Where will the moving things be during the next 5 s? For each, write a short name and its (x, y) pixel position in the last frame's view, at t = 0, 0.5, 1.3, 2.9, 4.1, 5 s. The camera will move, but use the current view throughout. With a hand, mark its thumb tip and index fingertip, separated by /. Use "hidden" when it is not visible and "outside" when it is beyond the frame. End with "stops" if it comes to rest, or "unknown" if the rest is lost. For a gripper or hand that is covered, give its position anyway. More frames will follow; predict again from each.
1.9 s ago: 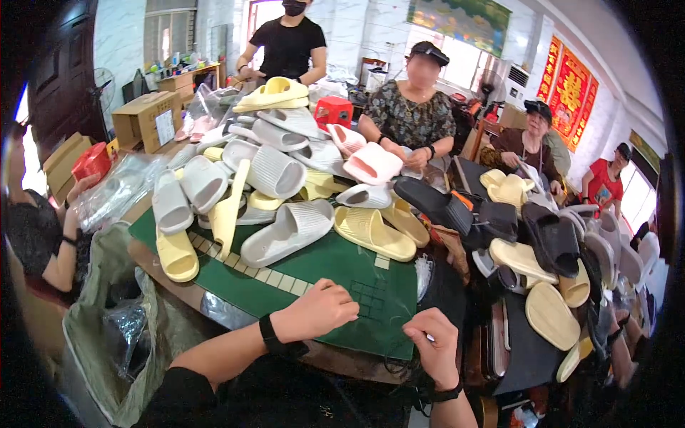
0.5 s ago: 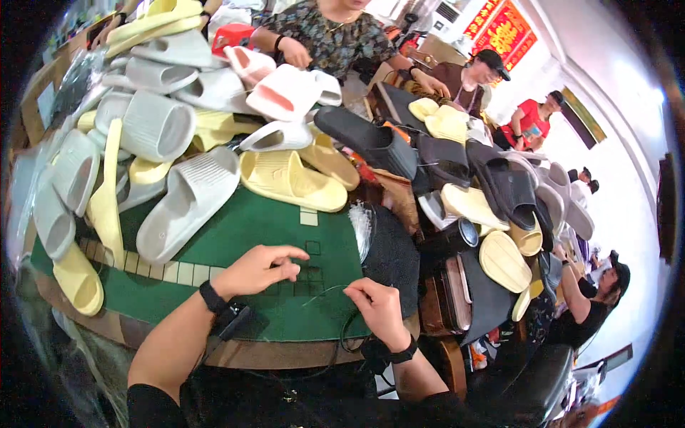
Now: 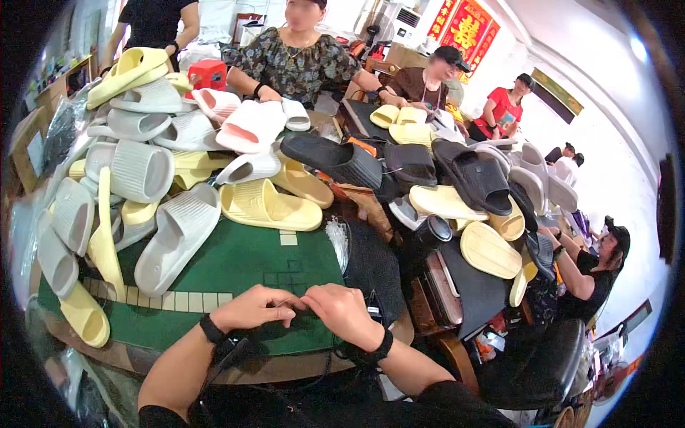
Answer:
black slipper: (333, 158) (333, 158) (333, 158) (372, 158) (124, 26) hidden
black slipper: (410, 165) (410, 165) (410, 165) (410, 165) (85, 108) hidden
left hand: (295, 316)/(301, 313) (295, 307)/(301, 307) (308, 307)/(307, 309) (379, 153)/(387, 132) (119, 45)/(108, 41) (80, 154)/(72, 143)
right hand: (306, 300)/(313, 300) (410, 258)/(411, 260) (321, 291)/(332, 287) (321, 335)/(326, 330) (336, 320)/(337, 316) (340, 310)/(338, 310)

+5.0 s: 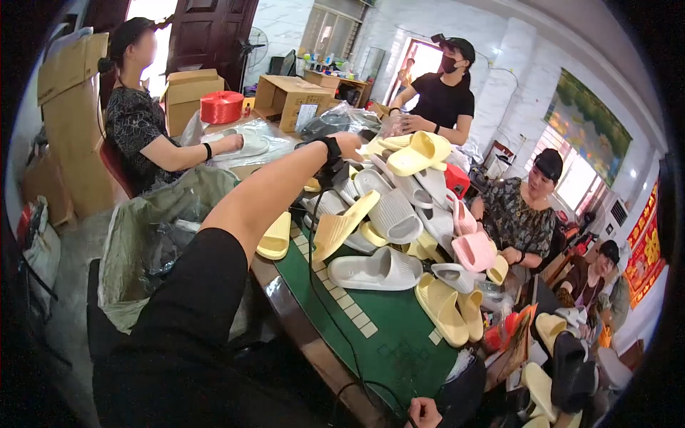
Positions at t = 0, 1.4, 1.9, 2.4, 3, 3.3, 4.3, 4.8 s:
pair of light grey slippers: hidden hidden (463, 88) (295, 145) (276, 126) (297, 141) (289, 160) (289, 160)
right hand: (418, 400)/(416, 400) (410, 412)/(409, 412) (416, 416)/(414, 414) (416, 415)/(416, 415) outside unknown

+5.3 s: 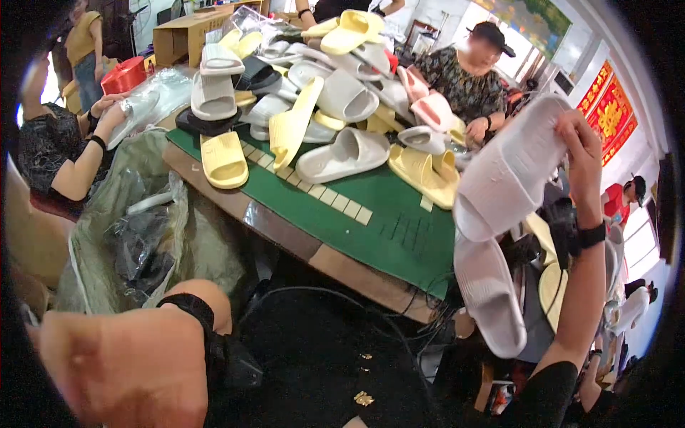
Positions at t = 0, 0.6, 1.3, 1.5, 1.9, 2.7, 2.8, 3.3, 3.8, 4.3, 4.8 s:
pale grey ribbed slipper: (512, 169) (428, 205) (361, 206) (360, 206) (360, 227) (361, 225) (361, 225) (361, 225) (363, 224) (368, 217) (370, 213)
pale grey ribbed slipper: (488, 287) (468, 229) (432, 239) (411, 237) (403, 238) stops
left hand: (159, 310)/(102, 305) (313, 330)/(376, 290) (375, 223)/(366, 202) (377, 227)/(369, 206) (387, 232)/(388, 208) (325, 224)/(327, 212) (326, 223)/(327, 212) (331, 224)/(333, 216) (335, 245)/(336, 221) (334, 234)/(335, 218) (352, 258)/(360, 250)
right hand: (563, 123)/(558, 126) (462, 192)/(463, 198) (436, 234)/(435, 242) (424, 224)/(425, 234) (468, 208)/(466, 214) (465, 159)/(456, 158) (460, 164)/(452, 162) (458, 165)/(450, 166) (433, 191)/(427, 194) (414, 208)/(414, 212) (407, 216)/(408, 215)

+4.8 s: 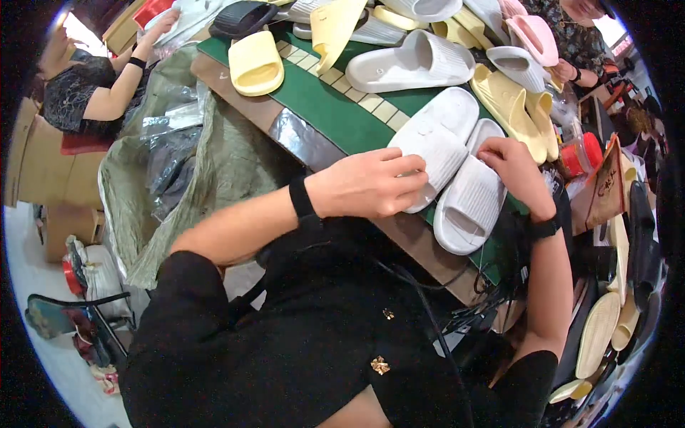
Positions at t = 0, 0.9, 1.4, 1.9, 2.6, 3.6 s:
pale grey ribbed slipper: (472, 190) (471, 184) (465, 176) (474, 173) stops
left hand: (399, 198)/(411, 190) (459, 240)/(475, 238) (454, 242)/(465, 240) (463, 238)/(466, 236) (435, 161)/(438, 160) (436, 166)/(441, 171)
right hand: (482, 156)/(484, 154) (467, 157)/(464, 157) (457, 154)/(454, 153) (471, 150)/(470, 149) (456, 187)/(453, 181) (452, 181)/(453, 180)

